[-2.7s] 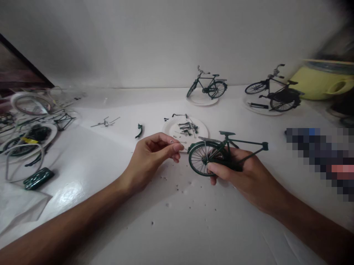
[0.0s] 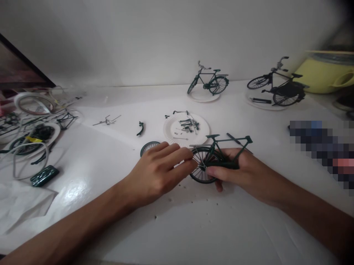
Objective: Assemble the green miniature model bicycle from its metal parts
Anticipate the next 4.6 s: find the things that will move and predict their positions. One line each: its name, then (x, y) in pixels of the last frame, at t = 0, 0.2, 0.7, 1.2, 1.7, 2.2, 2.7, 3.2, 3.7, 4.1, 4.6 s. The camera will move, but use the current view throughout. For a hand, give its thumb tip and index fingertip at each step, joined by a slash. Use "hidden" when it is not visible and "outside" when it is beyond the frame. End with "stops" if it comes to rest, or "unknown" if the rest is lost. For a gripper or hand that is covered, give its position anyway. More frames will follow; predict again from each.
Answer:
left hand: (188, 166)/(195, 166) (188, 165)/(195, 167) (188, 165)/(195, 167) (187, 165)/(194, 166) (187, 166)/(194, 166) (187, 164)/(194, 166) (187, 166)/(193, 166) (189, 157)/(189, 145) (199, 163)/(193, 160) stops
right hand: (204, 168)/(204, 168) (204, 168)/(204, 169) (205, 168)/(202, 168) (206, 167)/(204, 169) (206, 169)/(205, 170) (205, 168)/(203, 170) (204, 167)/(202, 169) (208, 160)/(202, 159) (208, 161)/(202, 161) (208, 163)/(203, 164) (207, 163)/(197, 158)

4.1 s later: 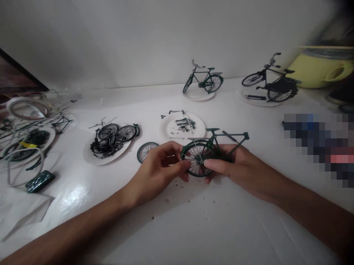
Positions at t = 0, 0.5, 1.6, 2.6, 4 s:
green model bicycle frame with rear wheel: (211, 152) (210, 152) (211, 157) (208, 156) (211, 165)
left hand: (195, 162)/(190, 159) (193, 162)/(191, 160) (190, 166)/(191, 165) (177, 150)/(180, 146) (182, 123)/(185, 126)
right hand: (203, 162)/(198, 162) (202, 161)/(193, 157) (200, 165)/(195, 165) (202, 166)/(199, 169) (207, 171)/(206, 177)

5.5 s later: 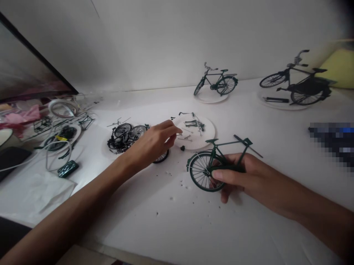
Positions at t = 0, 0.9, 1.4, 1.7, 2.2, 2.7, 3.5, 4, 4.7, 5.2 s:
green model bicycle frame with rear wheel: (215, 164) (223, 157) (223, 157) (224, 157) (223, 157) (225, 156) (226, 155) (231, 151) (239, 159) (225, 149)
silver wire bracket: (180, 135) hidden hidden hidden hidden hidden hidden hidden (212, 171) (208, 158)
left hand: (175, 137)/(184, 133) (213, 167)/(222, 165) (215, 167)/(223, 165) (214, 169)/(223, 167) (212, 167)/(219, 166) (211, 165)/(216, 164) (201, 159)/(204, 164) (207, 163)/(210, 159) (219, 196)/(217, 154) (217, 181)/(211, 155)
right hand: (209, 171)/(210, 178) (213, 166)/(208, 167) (213, 165)/(209, 168) (215, 164)/(209, 169) (214, 164)/(208, 167) (214, 161)/(206, 163) (208, 161)/(206, 160) (213, 160)/(211, 154) (222, 167)/(218, 158) (216, 158)/(228, 147)

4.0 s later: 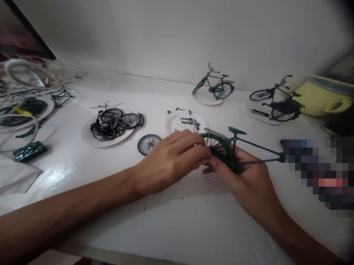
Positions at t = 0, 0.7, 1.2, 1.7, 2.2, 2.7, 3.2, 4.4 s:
green model bicycle frame with rear wheel: (228, 151) (238, 159) (223, 148) (212, 142) (213, 139) (214, 142) (216, 145) (214, 147)
silver wire bracket: hidden (212, 168) (207, 155) (211, 153) (216, 150) (216, 155) (218, 161) (220, 155)
left hand: (205, 160)/(208, 156) (217, 192)/(219, 152) (216, 178)/(210, 153) (224, 168)/(215, 153) (207, 157)/(217, 140) (206, 153)/(222, 150) (207, 156)/(223, 145) (211, 159)/(228, 148)
right hand: (209, 158)/(208, 152) (218, 165)/(218, 156) (211, 156)/(222, 147) (222, 161)/(215, 159) (223, 156)/(222, 154) (223, 162)/(219, 161) (224, 163)/(216, 157) (225, 160)/(225, 165)

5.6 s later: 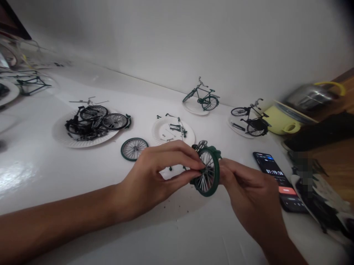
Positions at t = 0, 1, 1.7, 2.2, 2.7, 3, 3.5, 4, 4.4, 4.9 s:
green model bicycle frame with rear wheel: (206, 168) (193, 163) (192, 159) (189, 158) (192, 160) (191, 158) (192, 155) (194, 155) (196, 171) (191, 184)
left hand: (202, 175)/(212, 173) (189, 166)/(200, 153) (183, 159)/(201, 150) (187, 161)/(196, 159) (188, 165)/(202, 166) (185, 165)/(202, 165) (187, 159)/(199, 145) (197, 166)/(192, 153) (192, 165)/(203, 160) (182, 174)/(207, 175)
right hand: (214, 166)/(212, 186) (200, 163)/(194, 162) (214, 163)/(195, 160) (199, 167)/(187, 156) (197, 170)/(186, 164) (195, 172)/(186, 163) (202, 163)/(193, 154) (205, 171)/(200, 157) (214, 186)/(215, 154) (224, 169)/(214, 163)

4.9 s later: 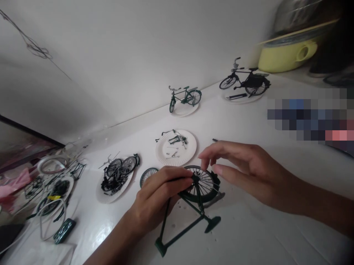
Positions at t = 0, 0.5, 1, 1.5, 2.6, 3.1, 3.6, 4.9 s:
green model bicycle frame with rear wheel: (188, 197) (196, 205) (198, 206) (193, 198) (189, 188) (200, 185) (209, 174) (208, 177)
left hand: (181, 190)/(195, 183) (187, 193)/(201, 189) (189, 192)/(208, 190) (190, 190)/(198, 181) (183, 184)/(189, 175) (186, 188)/(201, 175) (175, 175)/(188, 162) (192, 183)/(194, 183)
right hand: (213, 168)/(202, 166) (217, 190)/(204, 172) (218, 186)/(207, 177) (215, 181)/(209, 177) (208, 148)/(197, 165) (206, 179)/(193, 173) (204, 168)/(198, 163) (204, 185)/(196, 179)

